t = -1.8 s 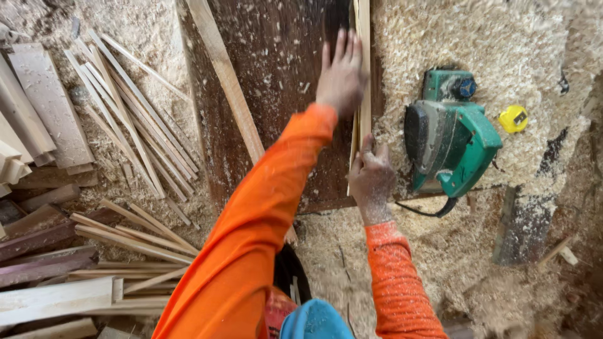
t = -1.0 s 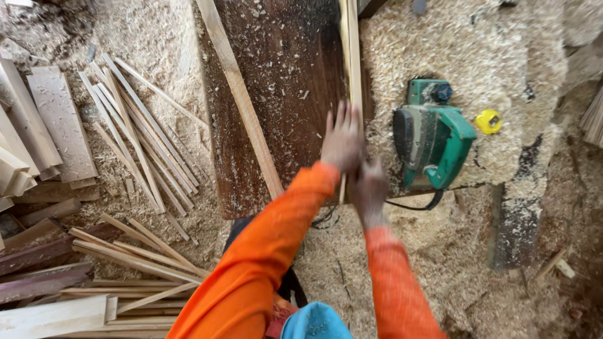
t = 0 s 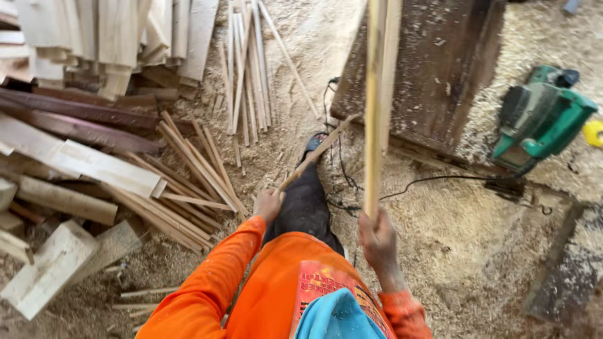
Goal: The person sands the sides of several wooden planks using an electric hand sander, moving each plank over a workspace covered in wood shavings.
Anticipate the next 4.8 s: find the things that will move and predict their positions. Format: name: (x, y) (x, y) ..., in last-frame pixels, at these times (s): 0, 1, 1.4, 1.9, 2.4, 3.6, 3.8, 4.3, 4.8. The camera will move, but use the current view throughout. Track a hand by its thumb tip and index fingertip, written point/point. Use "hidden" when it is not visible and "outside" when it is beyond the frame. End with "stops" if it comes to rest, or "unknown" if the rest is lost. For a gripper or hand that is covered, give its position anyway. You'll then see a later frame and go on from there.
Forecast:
green electric hand planer: (542, 121) (542, 121) (542, 121) (542, 121) (532, 119) (395, 177) (399, 118) (427, 1) outside
narrow pale wooden strip: (374, 104) (239, 76) stops
long pale wooden plank: (391, 66) (389, 41) (388, 108) (387, 100) (390, 84) (375, 125) (383, 92) (384, 147) (393, 110)
left hand: (282, 188)/(281, 194) outside (391, 125)/(386, 125) (376, 151)/(374, 160) (365, 150)/(367, 162) (358, 179)/(367, 182) (359, 184)/(368, 186) (369, 178)/(375, 185) (369, 173)/(375, 181)
right hand: (359, 212)/(360, 209) (383, 128)/(398, 119) (386, 210)/(404, 207) (406, 171)/(413, 170) (550, 122)/(548, 127) (403, 212)/(389, 210) (415, 137)/(399, 143) outside/(437, 8) outside

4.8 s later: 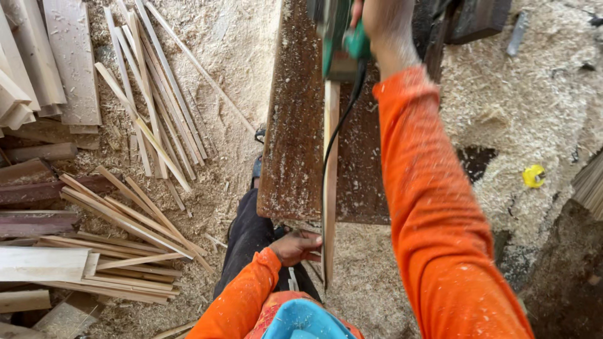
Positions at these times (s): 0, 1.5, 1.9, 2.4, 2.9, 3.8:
green electric hand planer: (341, 33) (464, 193) stops
long pale wooden plank: (331, 151) (364, 181) (387, 163) (393, 130) (400, 102) (422, 34)
left hand: (319, 239)/(327, 243) (366, 215)/(354, 181) (381, 190)/(378, 160) (390, 146)/(386, 115) (395, 115)/(388, 84) (336, 200)/(327, 167)
right hand: outside (335, 285)/(346, 276) (356, 269)/(370, 259) (365, 228)/(380, 212) (376, 182)/(393, 168) (400, 91)/(421, 74)

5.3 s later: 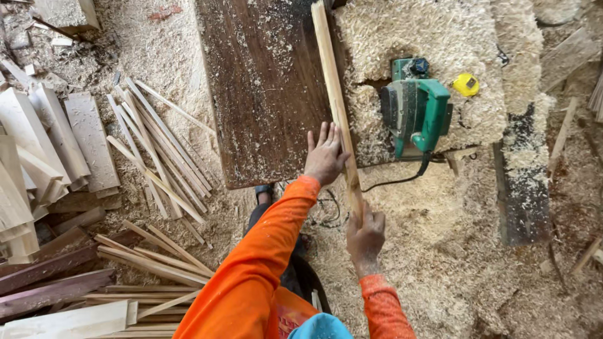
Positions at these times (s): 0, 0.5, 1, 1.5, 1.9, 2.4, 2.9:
long pale wooden plank: (337, 111) (339, 88) (332, 61) (330, 30) (320, 33) (304, 131) (185, 202)
thin wooden offcut strip: hidden hidden hidden hidden hidden (299, 134) (148, 306)
left hand: (348, 152)/(334, 126) (346, 124)/(333, 97) (339, 86)/(325, 59) (334, 52)/(317, 31) (301, 152)/(296, 143) (345, 193)/(345, 192) (206, 316)/(201, 317)
right hand: (352, 215)/(365, 200) (348, 183)/(354, 161) (340, 142)/(346, 122) (336, 98)/(341, 78) (332, 109)/(345, 85) (356, 240)/(366, 234) (260, 257)/(263, 237)

